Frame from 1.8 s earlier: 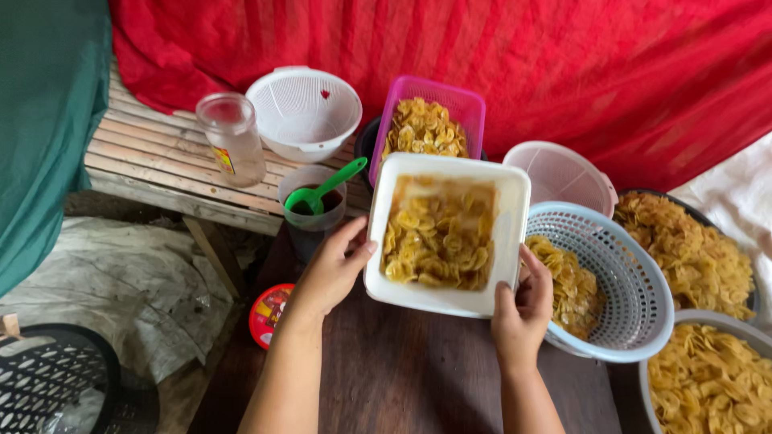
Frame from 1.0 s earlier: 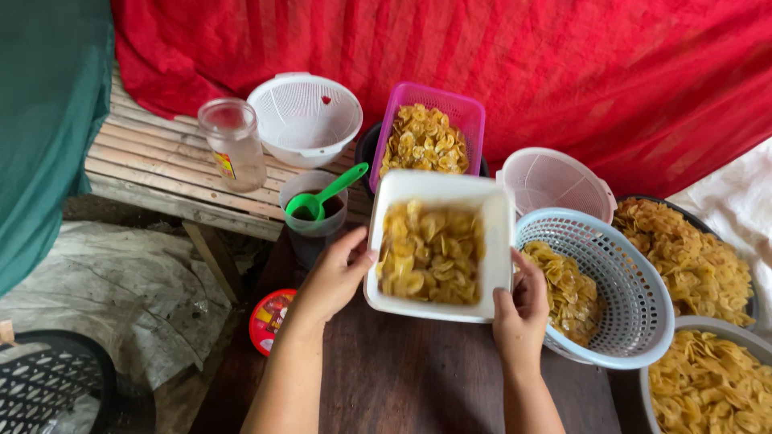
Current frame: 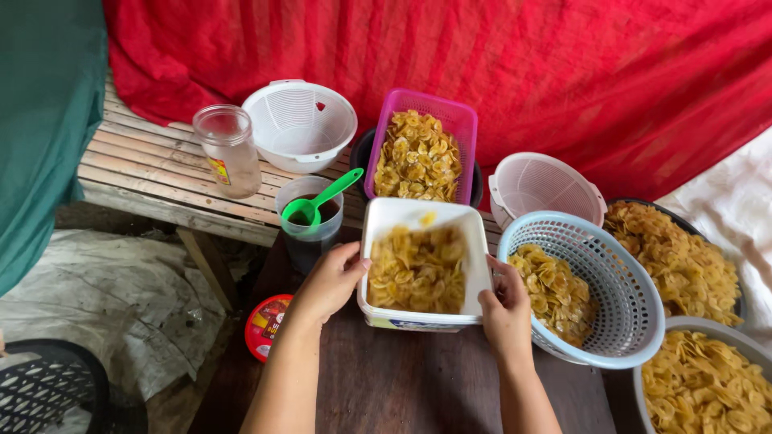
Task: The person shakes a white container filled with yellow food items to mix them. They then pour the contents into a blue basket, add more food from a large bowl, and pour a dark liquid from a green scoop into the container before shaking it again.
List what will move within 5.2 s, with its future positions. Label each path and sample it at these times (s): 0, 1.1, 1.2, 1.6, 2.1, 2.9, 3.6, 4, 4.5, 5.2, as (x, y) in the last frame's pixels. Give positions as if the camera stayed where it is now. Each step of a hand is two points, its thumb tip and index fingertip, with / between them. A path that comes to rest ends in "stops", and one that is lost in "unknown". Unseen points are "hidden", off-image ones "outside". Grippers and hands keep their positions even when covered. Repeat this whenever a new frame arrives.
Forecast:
white square plastic cracker tub: (425, 264) (430, 268) (434, 250) (420, 270) (423, 261) (432, 250) (432, 258) (438, 248) (442, 249) (431, 268)
right hand: (483, 292)/(490, 255) (486, 294)/(491, 259) (492, 297)/(502, 262) (479, 296)/(483, 260) (484, 299)/(492, 260) (492, 296)/(502, 261) (488, 292)/(496, 255) (495, 296)/(506, 260) (498, 295)/(509, 258) (492, 293)/(498, 256)

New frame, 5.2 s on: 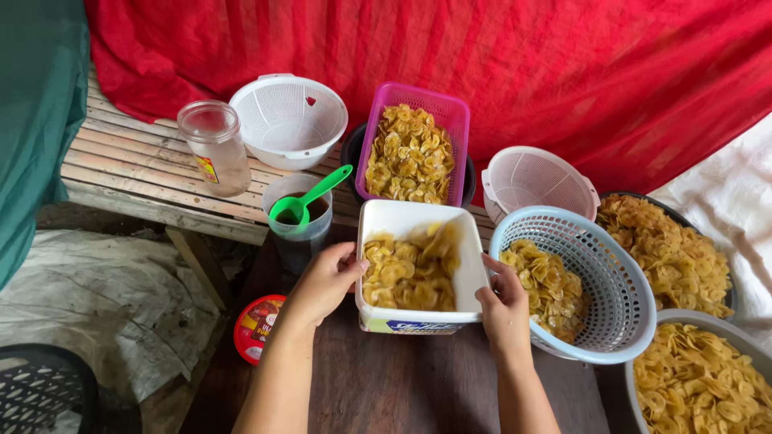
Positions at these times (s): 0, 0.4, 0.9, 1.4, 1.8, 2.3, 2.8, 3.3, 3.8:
white square plastic cracker tub: (421, 265) (424, 248) (423, 265) (422, 260) (432, 247) (428, 263) (429, 255) (440, 238) (438, 246)
left hand: (367, 261)/(372, 249) (365, 257)/(369, 241) (370, 258)/(373, 250) (371, 257)/(378, 244) (369, 253)/(371, 240) (373, 255)/(378, 243) (373, 254)/(375, 241) (375, 253)/(377, 230) (371, 257)/(377, 238)
right hand: (483, 290)/(488, 252) (481, 287)/(492, 253) (480, 289)/(486, 254) (485, 290)/(492, 252) (490, 286)/(499, 251) (484, 287)/(490, 253) (490, 291)/(499, 255) (496, 286)/(508, 250) (496, 292)/(505, 251)

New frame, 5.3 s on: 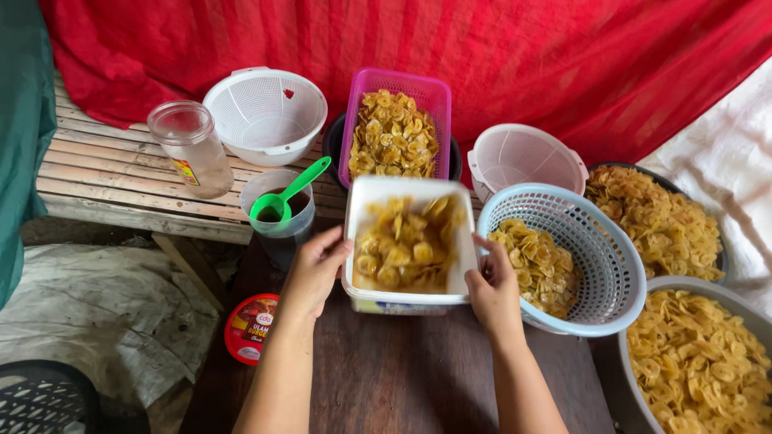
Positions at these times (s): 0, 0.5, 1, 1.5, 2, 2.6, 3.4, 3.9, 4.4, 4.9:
white square plastic cracker tub: (409, 244) (413, 229) (416, 227) (415, 233) (412, 243) (414, 234) (413, 235) (413, 245) (410, 252) (407, 242)

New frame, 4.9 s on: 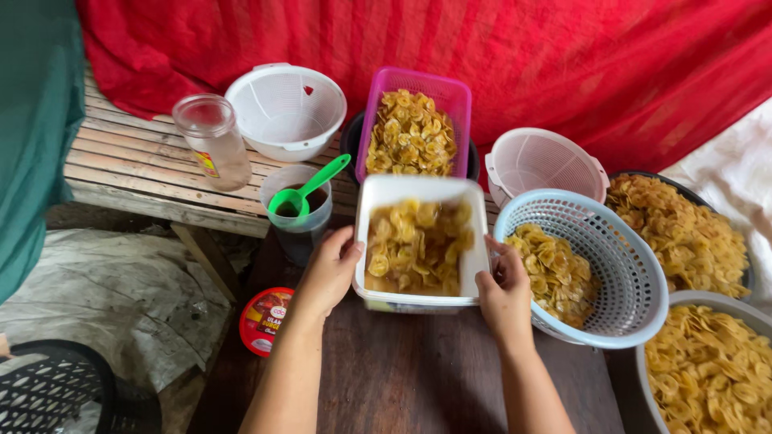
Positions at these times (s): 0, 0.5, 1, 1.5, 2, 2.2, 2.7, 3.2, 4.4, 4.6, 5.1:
right hand: (483, 274)/(490, 238) (496, 281)/(506, 243) (489, 283)/(500, 244) (488, 279)/(496, 241) (484, 280)/(489, 243) (489, 281)/(498, 244) (492, 280)/(503, 244) (491, 280)/(501, 242) (489, 280)/(498, 244) (490, 281)/(500, 245) (484, 280)/(494, 244)

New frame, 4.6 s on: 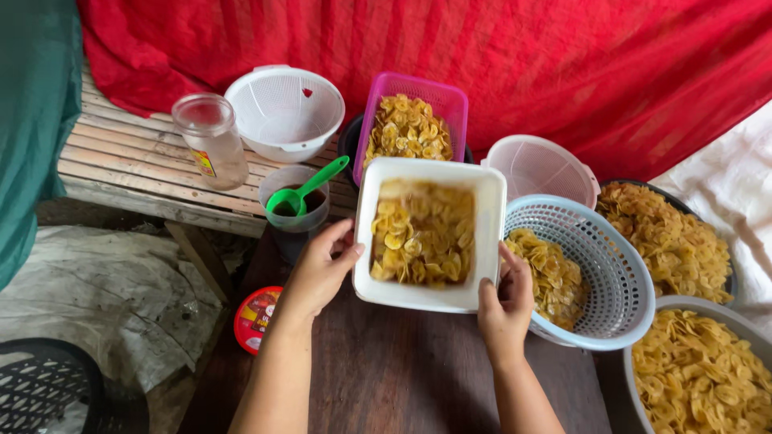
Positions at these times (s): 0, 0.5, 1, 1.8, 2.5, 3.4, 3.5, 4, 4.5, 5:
white square plastic cracker tub: (431, 235) (422, 239) (419, 248) (417, 255) (426, 235) (419, 249) (427, 238) (421, 253) (415, 255) (424, 237)
right hand: (485, 282)/(495, 247) (479, 281)/(489, 246) (475, 283)/(482, 246) (471, 280)/(478, 246) (479, 281)/(490, 246) (481, 282)/(487, 246) (483, 281)/(491, 246) (478, 280)/(484, 244) (477, 288)/(485, 251) (483, 284)/(494, 249)

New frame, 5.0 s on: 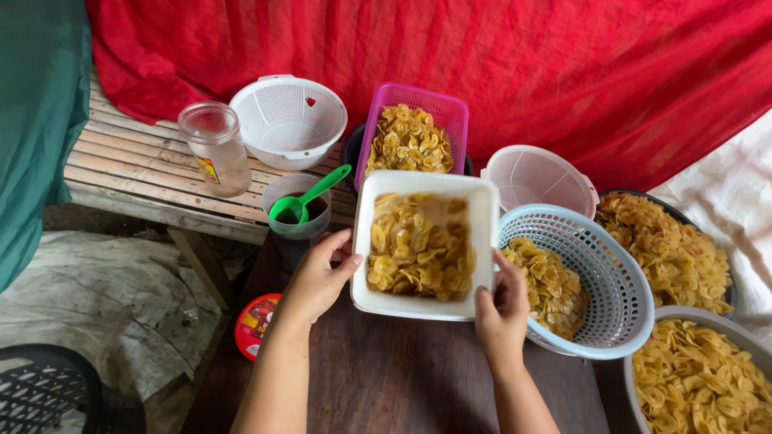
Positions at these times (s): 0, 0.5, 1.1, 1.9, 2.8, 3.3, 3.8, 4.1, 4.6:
white square plastic cracker tub: (425, 245) (425, 243) (428, 245) (424, 249) (426, 244) (427, 245) (497, 201) (643, 208) (667, 224)
left hand: (362, 263)/(364, 241) (361, 260)/(361, 238) (363, 259)/(364, 242) (363, 258)/(365, 241) (364, 258)/(365, 239) (361, 260)/(364, 245) (427, 217)/(424, 184) (507, 255)/(485, 228) (503, 266)/(503, 246)
right hand: (483, 291)/(494, 256) (480, 288)/(491, 253) (481, 292)/(491, 257) (480, 291)/(491, 255) (480, 292)/(493, 256) (481, 292)/(491, 254) (554, 232)/(568, 197) (703, 247)/(722, 202) (671, 274)/(651, 249)

